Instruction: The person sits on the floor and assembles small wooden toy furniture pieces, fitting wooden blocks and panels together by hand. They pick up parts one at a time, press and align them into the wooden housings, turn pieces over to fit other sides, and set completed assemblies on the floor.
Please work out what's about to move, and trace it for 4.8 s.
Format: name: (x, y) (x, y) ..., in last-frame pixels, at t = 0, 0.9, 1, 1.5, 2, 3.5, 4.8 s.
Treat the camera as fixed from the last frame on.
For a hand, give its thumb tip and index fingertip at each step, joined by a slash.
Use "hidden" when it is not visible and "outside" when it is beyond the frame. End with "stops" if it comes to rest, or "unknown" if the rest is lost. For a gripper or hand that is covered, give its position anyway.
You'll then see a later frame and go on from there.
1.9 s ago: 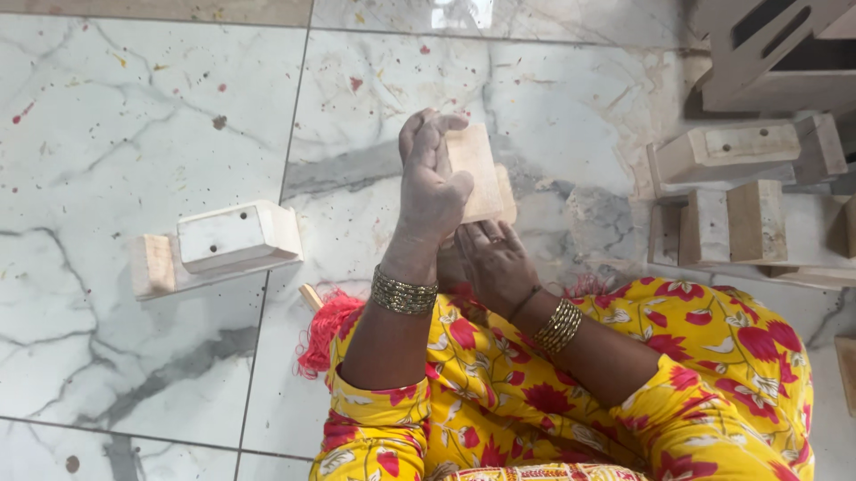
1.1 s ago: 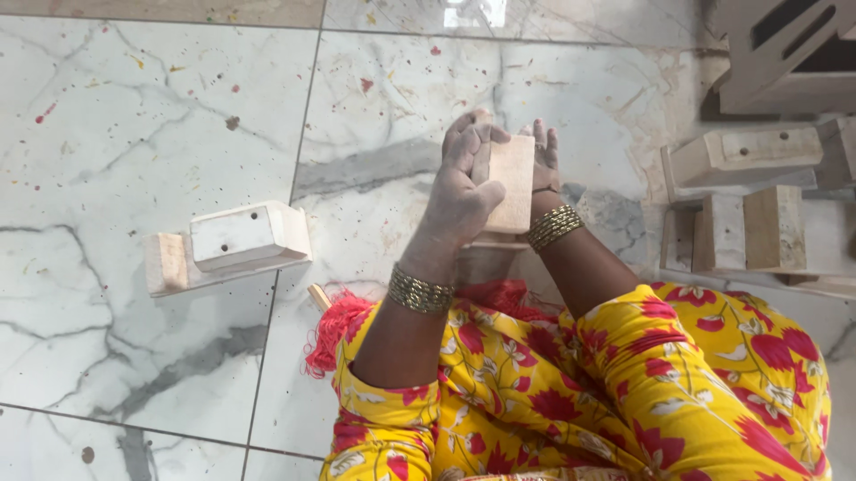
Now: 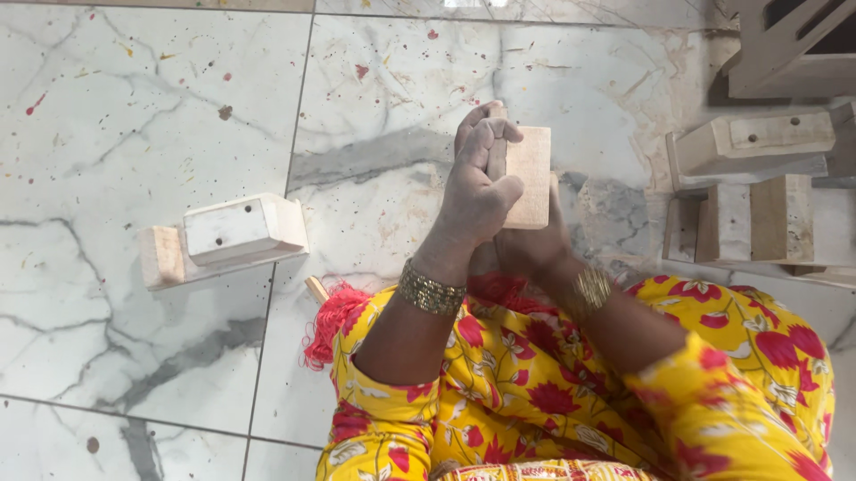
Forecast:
pale wooden toy assembly with two blocks on a base: (523, 184) (545, 216) (545, 214) (538, 209) (538, 197) stops
left hand: (506, 186)/(513, 143) (523, 218)/(542, 169) (522, 220)/(536, 167) (527, 226)/(527, 160) (536, 229)/(524, 153) (534, 229)/(529, 149) (539, 241)/(532, 152)
right hand: (475, 228)/(479, 178) (502, 296)/(501, 285) (518, 279)/(517, 277) (522, 250)/(534, 204) (544, 284)/(540, 242) (559, 292)/(527, 263) (510, 218)/(520, 181)

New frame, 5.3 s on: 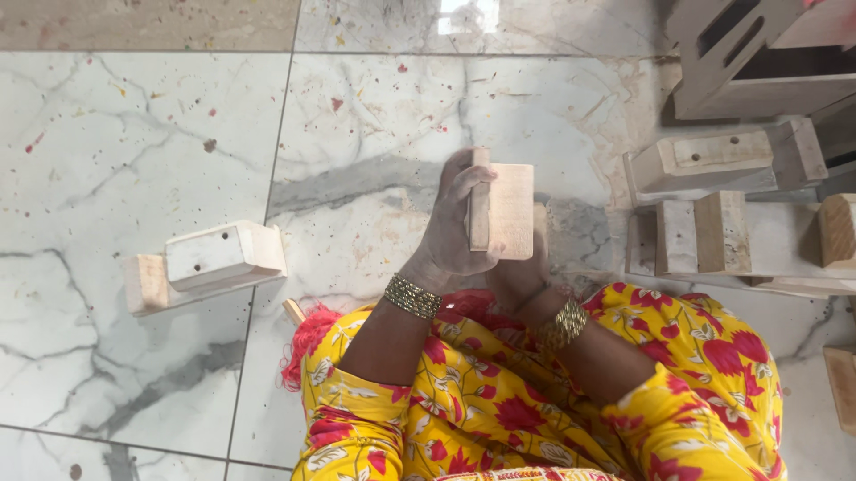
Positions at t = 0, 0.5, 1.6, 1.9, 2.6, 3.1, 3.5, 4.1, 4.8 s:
pale wooden toy assembly with two blocks on a base: (506, 214) (441, 192) (426, 188) (417, 192) (414, 189) (412, 191) (407, 190) (440, 185) (528, 199)
small dark sandpaper piece: hidden (484, 212) (488, 223) (505, 228) (506, 228) (488, 234) (499, 231) hidden hidden
left hand: (504, 246)/(487, 174) (418, 190)/(377, 134) (371, 171)/(327, 137) (356, 170)/(315, 138) (348, 170)/(309, 139) (340, 174)/(306, 141) (336, 172)/(300, 139) (396, 174)/(345, 137) (525, 226)/(512, 150)
right hand: (480, 232)/(475, 205) (491, 226)/(498, 192) (487, 230)/(493, 206) (505, 233)/(504, 211) (514, 236)/(512, 215) (490, 240)/(492, 219) (500, 228)/(510, 204) (510, 197)/(541, 172) (515, 210)/(518, 177)

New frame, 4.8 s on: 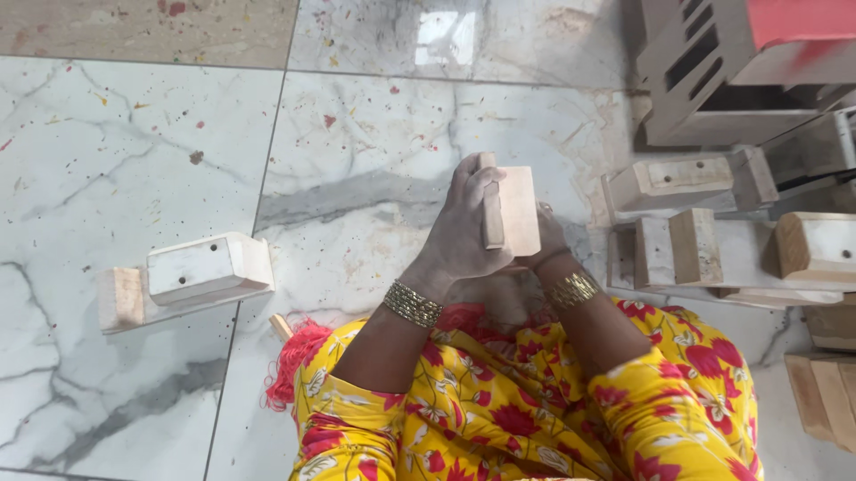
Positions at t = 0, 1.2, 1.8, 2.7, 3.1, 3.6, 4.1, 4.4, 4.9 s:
pale wooden toy assembly with two blocks on a base: (512, 216) (490, 214) (480, 220) (484, 220) (486, 209) (485, 210) (493, 232) (481, 218) (496, 241)
small dark sandpaper piece: hidden hidden hidden hidden (509, 230) hidden hidden hidden (508, 202)
left hand: (509, 243)/(498, 171) (511, 248)/(489, 157) (494, 249)/(477, 163) (492, 248)/(470, 165) (493, 239)/(470, 169) (499, 262)/(485, 180) (499, 244)/(488, 174) (495, 256)/(466, 161) (487, 252)/(481, 159)
right hand: (496, 229)/(499, 198) (487, 169)/(475, 142) (476, 187)/(464, 159) (476, 157)/(470, 128) (509, 209)/(503, 172) (477, 254)/(480, 216) (481, 158)/(487, 128) (480, 232)/(476, 195) (514, 153)/(516, 120)

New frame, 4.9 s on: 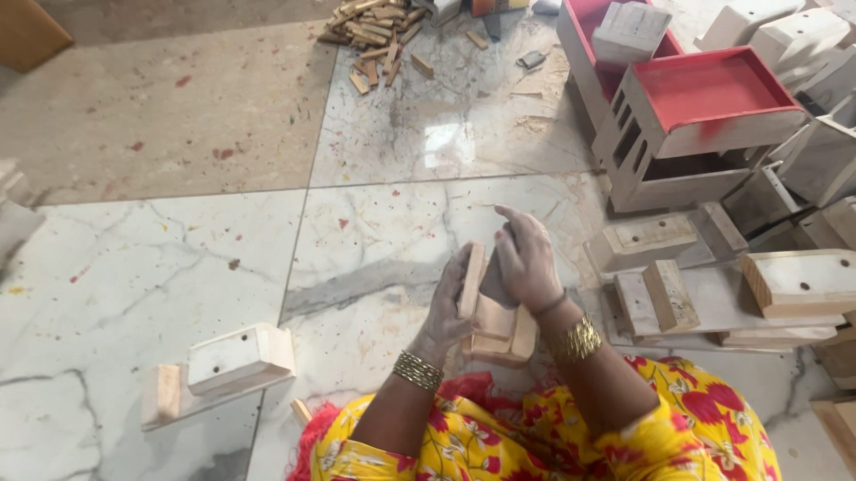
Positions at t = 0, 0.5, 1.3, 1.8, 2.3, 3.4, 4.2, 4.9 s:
pale wooden toy assembly with two blocks on a base: (492, 313) (509, 289) (504, 312) (518, 279) (499, 313) (498, 306) (498, 313) (495, 298)
small dark sandpaper piece: (496, 277) (473, 277) (437, 277) hidden hidden hidden (517, 275) (492, 307)
left hand: (483, 322)/(471, 243) (499, 302)/(488, 256) (499, 305)/(487, 249) (490, 286)/(499, 256) (488, 314)/(479, 250) (484, 335)/(493, 246) (482, 337)/(484, 253) (485, 336)/(478, 254)
right hand: (494, 235)/(492, 209) (452, 332)/(425, 280) (420, 294)/(418, 267) (433, 301)/(442, 272) (461, 240)/(468, 215) (529, 311)/(508, 270) (526, 331)/(497, 299) (484, 363)/(473, 336)

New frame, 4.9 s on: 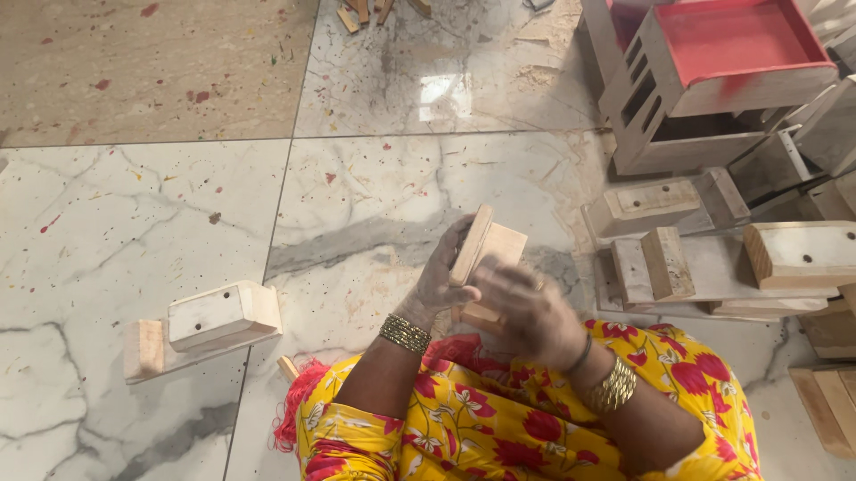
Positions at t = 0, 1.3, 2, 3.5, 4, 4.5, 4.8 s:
pale wooden toy assembly with two blocks on a base: (490, 261) (490, 263) (491, 279) (427, 277) (465, 263) (462, 265) (451, 252)
small dark sandpaper piece: (487, 270) (491, 272) (510, 230) (441, 289) (467, 244) (491, 288) hidden
left hand: (478, 299)/(473, 214) (473, 309)/(473, 222) (477, 308)/(475, 220) (374, 262)/(372, 236) (421, 259)/(410, 232) (415, 275)/(386, 240) (387, 279)/(359, 274)
right hand: (475, 326)/(465, 300) (497, 340)/(477, 297) (524, 275)/(498, 243) (451, 321)/(445, 267) (469, 262)/(451, 247) (488, 328)/(490, 280) (471, 307)/(457, 286)

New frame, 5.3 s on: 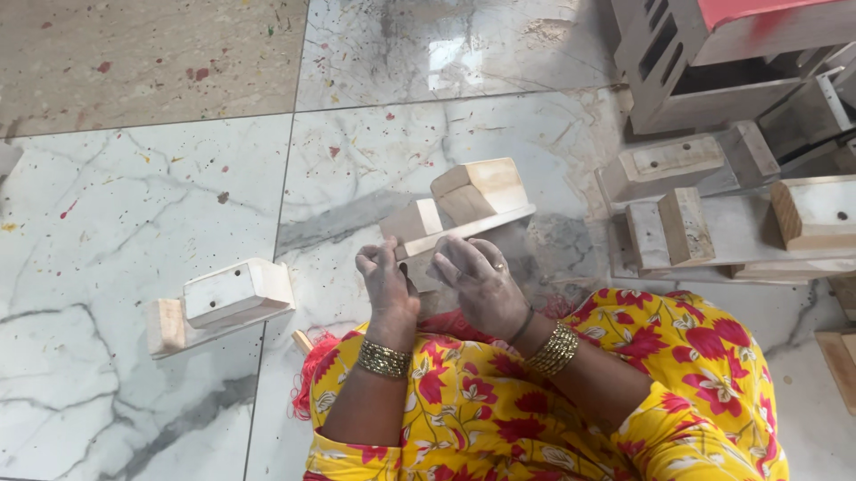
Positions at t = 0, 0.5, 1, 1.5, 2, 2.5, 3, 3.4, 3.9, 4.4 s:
pale wooden toy assembly with two blocks on a base: (459, 214) (461, 215) (471, 217) (479, 220) (472, 213) stops
left hand: (390, 242)/(376, 247) (397, 244)/(382, 246) (434, 243)/(419, 244) (466, 265)/(436, 241) (448, 257)/(422, 238) (442, 253)/(422, 236) (451, 257)/(433, 238) stops
right hand: (469, 283)/(444, 258) (477, 275)/(452, 246) (501, 269)/(486, 233) (494, 287)/(484, 247) (495, 294)/(475, 252) (502, 284)/(472, 252) (504, 289)/(475, 255) (503, 282)/(483, 244) (508, 284)/(483, 248) (504, 282)/(480, 251)

